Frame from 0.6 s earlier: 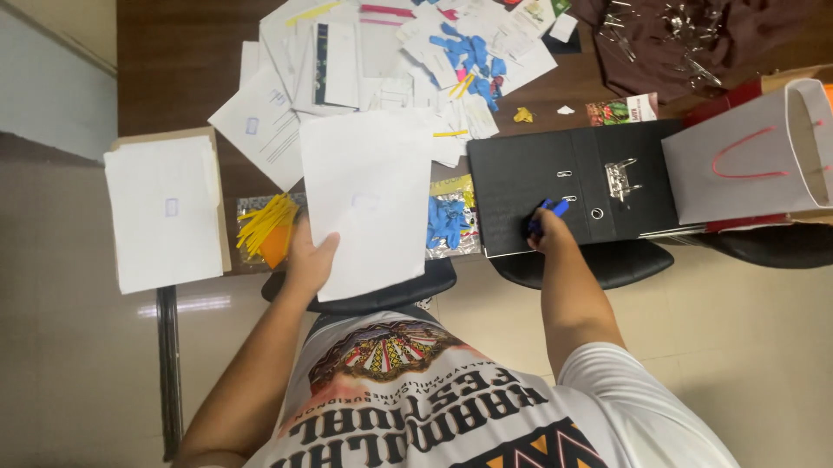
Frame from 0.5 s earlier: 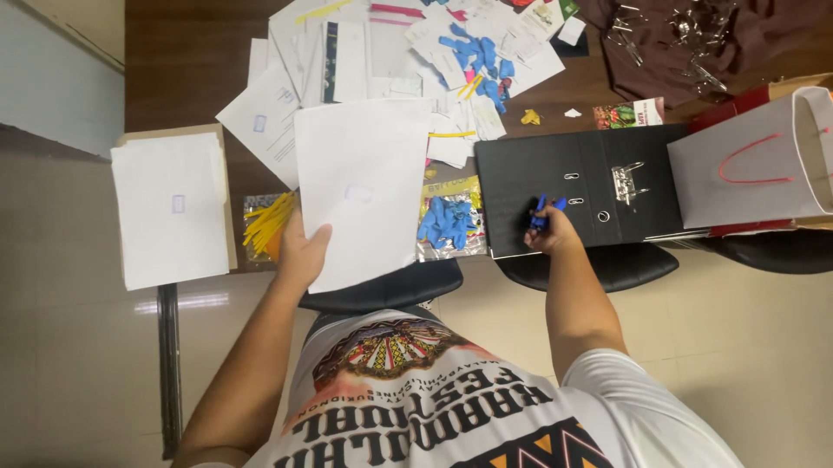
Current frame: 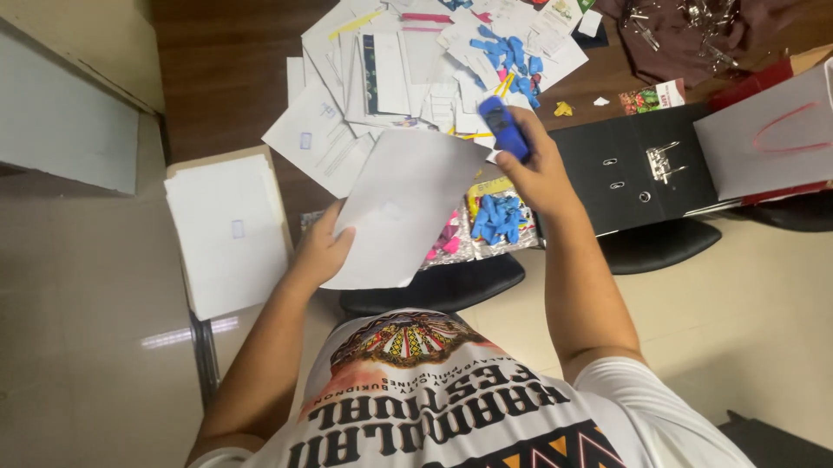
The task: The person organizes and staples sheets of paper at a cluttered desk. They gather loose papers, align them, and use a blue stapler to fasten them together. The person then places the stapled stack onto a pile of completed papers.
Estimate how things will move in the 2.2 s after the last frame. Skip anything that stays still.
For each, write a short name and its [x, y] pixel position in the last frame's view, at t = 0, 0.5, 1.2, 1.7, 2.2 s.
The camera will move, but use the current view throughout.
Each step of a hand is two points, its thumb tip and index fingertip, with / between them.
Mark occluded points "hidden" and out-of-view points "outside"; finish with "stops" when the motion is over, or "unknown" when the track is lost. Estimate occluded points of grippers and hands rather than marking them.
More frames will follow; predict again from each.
set of white paper sheets: [397, 211] [336, 236] [353, 237] stops
blue stapler: [504, 129] [349, 176] [359, 176] [362, 180] [417, 161]
left hand: [351, 227]/[347, 197] [292, 250]/[297, 218] [308, 249]/[309, 217] stops
right hand: [495, 156]/[504, 115] [340, 219]/[344, 151] [354, 216]/[356, 156] [357, 220]/[362, 167] [408, 197]/[416, 150]

